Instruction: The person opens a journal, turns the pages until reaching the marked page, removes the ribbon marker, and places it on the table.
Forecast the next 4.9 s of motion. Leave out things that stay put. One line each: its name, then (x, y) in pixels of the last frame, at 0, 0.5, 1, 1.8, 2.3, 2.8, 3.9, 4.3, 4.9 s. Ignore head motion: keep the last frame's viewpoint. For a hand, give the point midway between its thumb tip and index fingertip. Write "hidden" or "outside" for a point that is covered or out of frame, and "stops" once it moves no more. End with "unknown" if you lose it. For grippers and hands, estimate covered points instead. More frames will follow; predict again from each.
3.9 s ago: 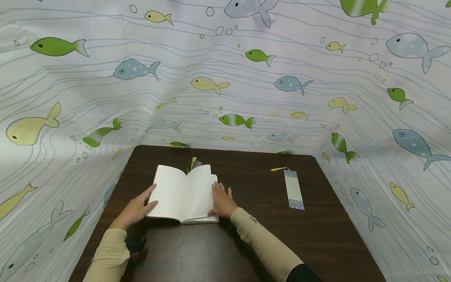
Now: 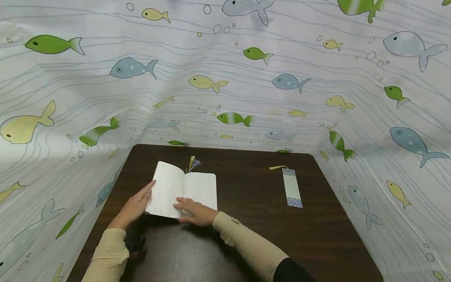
left hand: (149, 188) (152, 196) (152, 198) (151, 198) (151, 192) (150, 194) (151, 203) (152, 201) (148, 189)
right hand: (171, 215) (189, 209) (204, 205) (201, 198) (180, 196) (174, 214) (203, 202) (198, 191) (168, 203)

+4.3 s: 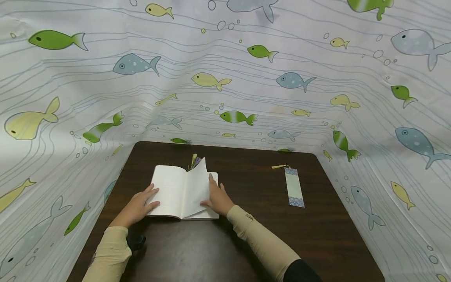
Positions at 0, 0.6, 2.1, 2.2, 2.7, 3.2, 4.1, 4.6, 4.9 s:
green and dark blue tasseled bookmark: hidden (195, 189) (204, 189) (208, 187) (271, 186) (274, 186) stops
left hand: (153, 199) (150, 187) (156, 198) (156, 198) (155, 199) (155, 199) (152, 199) (149, 185) (154, 197)
right hand: (200, 190) (170, 201) (207, 190) (207, 190) (272, 188) (255, 183) (201, 191) (167, 211) (170, 210)

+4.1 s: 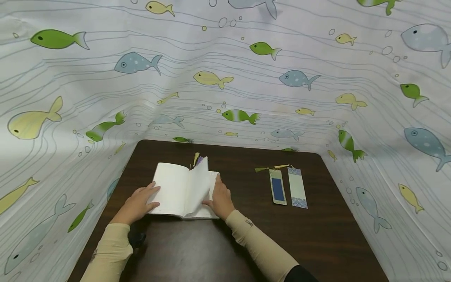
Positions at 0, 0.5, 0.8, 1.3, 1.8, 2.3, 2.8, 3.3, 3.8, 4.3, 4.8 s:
left hand: (154, 198) (150, 184) (155, 196) (156, 204) (155, 203) (155, 199) (158, 190) (157, 198) (157, 198) (156, 198) (152, 183)
right hand: (203, 190) (168, 210) (171, 209) (208, 202) (209, 196) (184, 190) (169, 210) (202, 201) (211, 200) (204, 191) (174, 210)

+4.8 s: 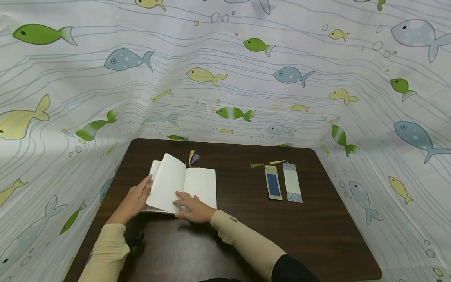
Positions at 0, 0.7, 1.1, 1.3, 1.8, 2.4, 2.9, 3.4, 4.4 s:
left hand: (147, 182) (152, 201) (152, 202) (152, 202) (152, 196) (153, 198) (153, 201) (153, 201) (147, 186)
right hand: (169, 209) (196, 201) (204, 200) (205, 197) (182, 191) (170, 209) (206, 200) (206, 198) (163, 213)

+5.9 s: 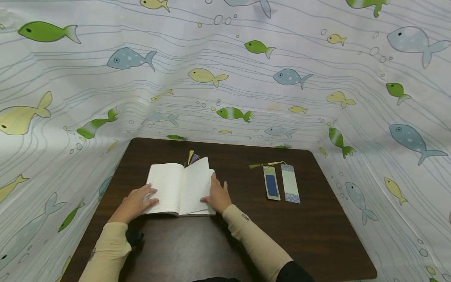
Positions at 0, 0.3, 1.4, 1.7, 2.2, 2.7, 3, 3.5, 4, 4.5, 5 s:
left hand: (151, 199) (151, 194) (152, 199) (152, 199) (152, 196) (147, 186) (147, 191) (143, 201) (146, 197) (150, 195) (147, 186)
right hand: (202, 187) (181, 187) (204, 200) (204, 199) (199, 185) (168, 208) (167, 211) (199, 201) (203, 195) (178, 195) (164, 214)

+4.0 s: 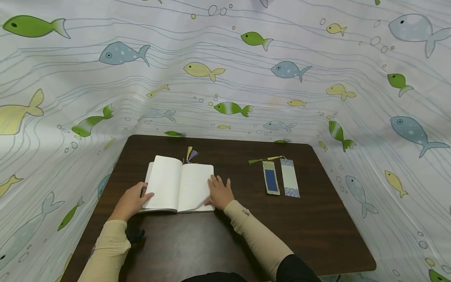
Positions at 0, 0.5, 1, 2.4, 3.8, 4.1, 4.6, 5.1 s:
left hand: (144, 195) (148, 193) (145, 183) (150, 197) stops
right hand: (202, 192) (176, 192) (163, 211) (203, 197) (176, 200) (201, 197) (202, 197) (205, 192)

